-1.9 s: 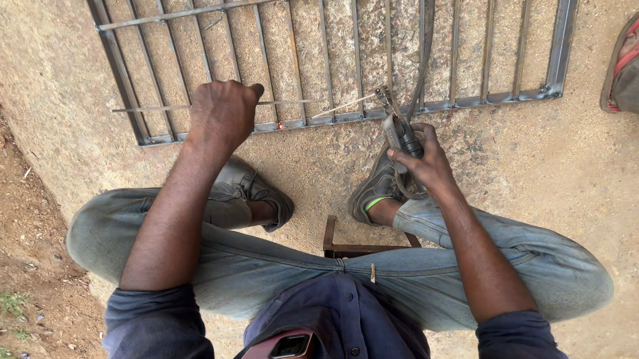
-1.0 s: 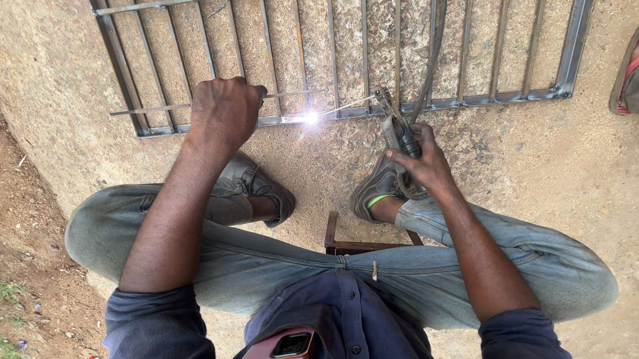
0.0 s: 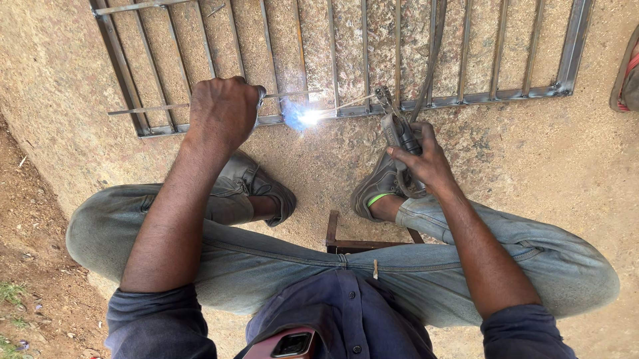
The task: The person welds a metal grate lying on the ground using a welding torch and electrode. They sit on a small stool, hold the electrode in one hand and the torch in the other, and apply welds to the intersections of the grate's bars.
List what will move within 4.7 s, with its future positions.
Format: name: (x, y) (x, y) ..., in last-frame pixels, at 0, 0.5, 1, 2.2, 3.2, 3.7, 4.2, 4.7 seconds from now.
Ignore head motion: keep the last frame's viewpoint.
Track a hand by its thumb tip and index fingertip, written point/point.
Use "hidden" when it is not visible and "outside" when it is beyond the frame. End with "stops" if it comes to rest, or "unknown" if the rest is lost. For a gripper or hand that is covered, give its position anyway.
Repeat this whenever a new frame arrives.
black welding electrode holder: (400, 132) (400, 132) (392, 136) (394, 148) (448, 149) (447, 139) (437, 130) (440, 131)
long thin welding rod: (216, 102) (216, 104) (214, 105) (213, 125) (311, 172) (346, 82) outside hidden
left hand: (244, 96)/(243, 106) (242, 101)/(248, 107) (241, 100)/(247, 107) (241, 118)/(245, 126) (319, 176)/(331, 151) (345, 95)/(345, 78) outside unknown
right hand: (389, 150)/(411, 127) (386, 151)/(409, 128) (380, 158)/(405, 128) (379, 166)/(408, 134) (442, 155)/(455, 136) (440, 144)/(454, 124) (434, 128)/(446, 112) (437, 127)/(449, 111)

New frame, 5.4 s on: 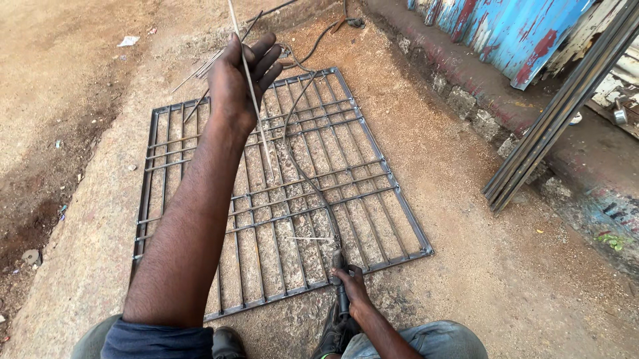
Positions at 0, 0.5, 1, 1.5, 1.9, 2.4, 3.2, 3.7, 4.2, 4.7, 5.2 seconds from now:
long thin welding rod: (249, 78) (260, 77) (282, 56) (308, 46) (299, 53) (283, 53) (280, 59) (267, 85) (276, 155) (287, 193) (290, 207)
left hand: (228, 40)/(249, 57) (241, 33)/(261, 50) outside/(282, 17) outside outside/(298, 1) outside/(273, 6) (257, 12)/(280, 32) (254, 66)/(272, 84) (270, 145)/(288, 157) (284, 192)/(300, 197) (287, 201)/(295, 221)

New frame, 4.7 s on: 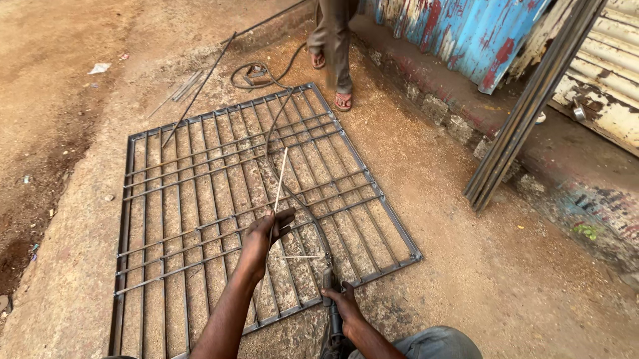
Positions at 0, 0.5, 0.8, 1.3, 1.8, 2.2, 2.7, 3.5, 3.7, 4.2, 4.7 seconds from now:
black welding electrode holder: (332, 293) (330, 294) (330, 293) (331, 290) (331, 293) (317, 279) (254, 254) (254, 254) (255, 254) (258, 263) (267, 260)
long thin welding rod: (275, 217) (279, 230) (278, 232) (279, 238) (284, 250) (302, 295) (237, 248) (234, 247) (235, 246) (248, 255) (255, 248)
left hand: (271, 217)/(288, 219) (275, 225)/(285, 245) (273, 229)/(294, 234) (277, 233)/(282, 249) (290, 244)/(293, 262) (318, 295)/(309, 312) (249, 268)/(242, 279) (251, 265)/(246, 272) (251, 265)/(245, 274) (260, 268)/(257, 275) (268, 260)/(265, 270)
right hand: (321, 288)/(344, 280) (318, 287)/(341, 279) (317, 288)/(338, 276) (318, 288)/(337, 277) (318, 283)/(340, 276) (310, 294)/(327, 264) (533, 122)/(473, 70) (605, 87)/(549, 7) (610, 86)/(556, 7) (570, 100)/(539, 53) (305, 221)/(300, 211)

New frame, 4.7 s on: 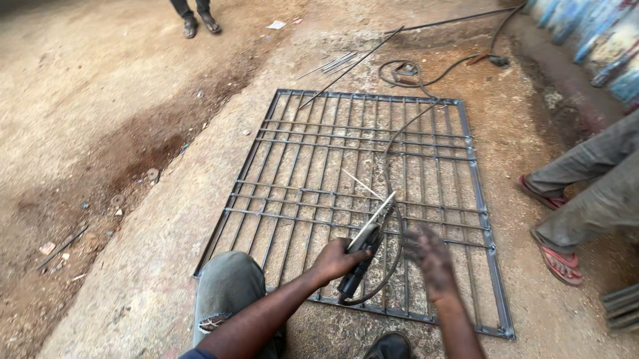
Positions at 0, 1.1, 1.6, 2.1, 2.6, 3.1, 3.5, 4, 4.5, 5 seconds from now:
black welding electrode holder: (363, 254) (423, 304) (417, 307) (426, 306) (432, 311) (432, 316) (434, 310) stops
long thin welding rod: (357, 237) (333, 239) (321, 205) (337, 186) (381, 173) (419, 154) (417, 157) (420, 145) (430, 125) (428, 127)
left hand: (366, 255)/(356, 261) (341, 227)/(349, 243) (320, 183)/(328, 207) (333, 118)/(348, 139) (391, 140)/(395, 160) (435, 129)/(435, 142) (437, 126)/(430, 130) (439, 114)/(438, 120) (450, 93)/(455, 98) (445, 87)/(448, 105)
right hand: (422, 238)/(418, 226) (425, 289)/(422, 294) (419, 289)/(415, 294) (424, 282)/(419, 288) (429, 284)/(423, 293) (431, 290)/(422, 300) (432, 286)/(425, 296) (432, 286)/(423, 295) (430, 285)/(427, 292) (431, 280)/(424, 292)

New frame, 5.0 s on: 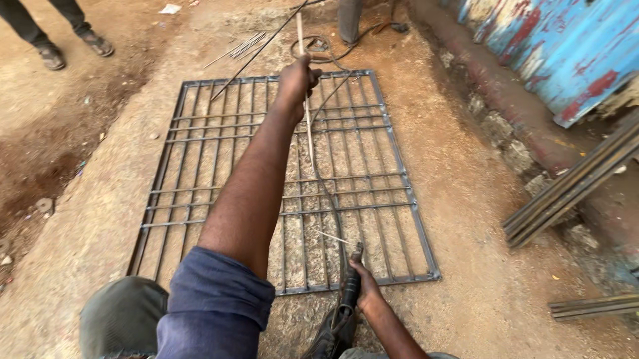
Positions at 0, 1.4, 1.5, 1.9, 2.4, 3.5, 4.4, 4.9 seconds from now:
black welding electrode holder: (352, 278) (351, 277) (351, 276) (351, 275) (351, 281) (340, 276) (333, 287) (340, 290)
long thin welding rod: (306, 92) (301, 99) (302, 101) (299, 94) (302, 134) (240, 238) (231, 245) (230, 247)
left hand: (310, 44)/(320, 65) (288, 48)/(298, 70) (293, 49)/(299, 74) (292, 60)/(300, 76) (313, 120)/(308, 142) (256, 234)/(244, 238) (265, 235)/(250, 241) (263, 238)/(246, 245)
right hand: (345, 249)/(341, 262) (344, 252)/(343, 264) (346, 254)/(343, 264) (345, 253)/(342, 263) (346, 257)/(344, 268) (332, 290)/(341, 279) (326, 313)/(341, 279) (332, 297)/(340, 290)

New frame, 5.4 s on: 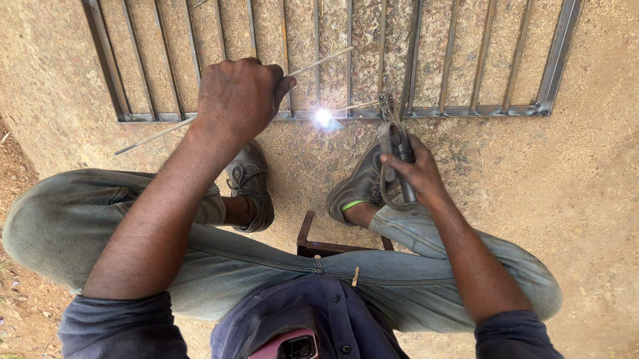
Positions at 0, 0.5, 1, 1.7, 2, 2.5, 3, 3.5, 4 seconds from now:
black welding electrode holder: (396, 146) (387, 159) (385, 163) (385, 167) (384, 166) (480, 135) (405, 121) (422, 120) (435, 121)
long thin welding rod: (235, 101) (237, 104) (226, 126) (223, 123) (217, 121) (255, 67) (286, 99) (292, 111) (271, 90)
left hand: (293, 85)/(267, 91) (292, 91)/(266, 97) (267, 109)/(268, 107) (264, 113)/(263, 115) (258, 99)/(258, 94) (260, 77)/(260, 56) (286, 109)/(295, 91) (291, 119)/(307, 101) (273, 93)/(292, 91)
right hand: (382, 160)/(396, 138) (372, 170)/(388, 145) (369, 171)/(382, 153) (370, 171)/(379, 156) (376, 168)/(391, 149) (483, 172)/(460, 125) (375, 159)/(419, 108) (401, 153)/(427, 115) (404, 148)/(431, 109)

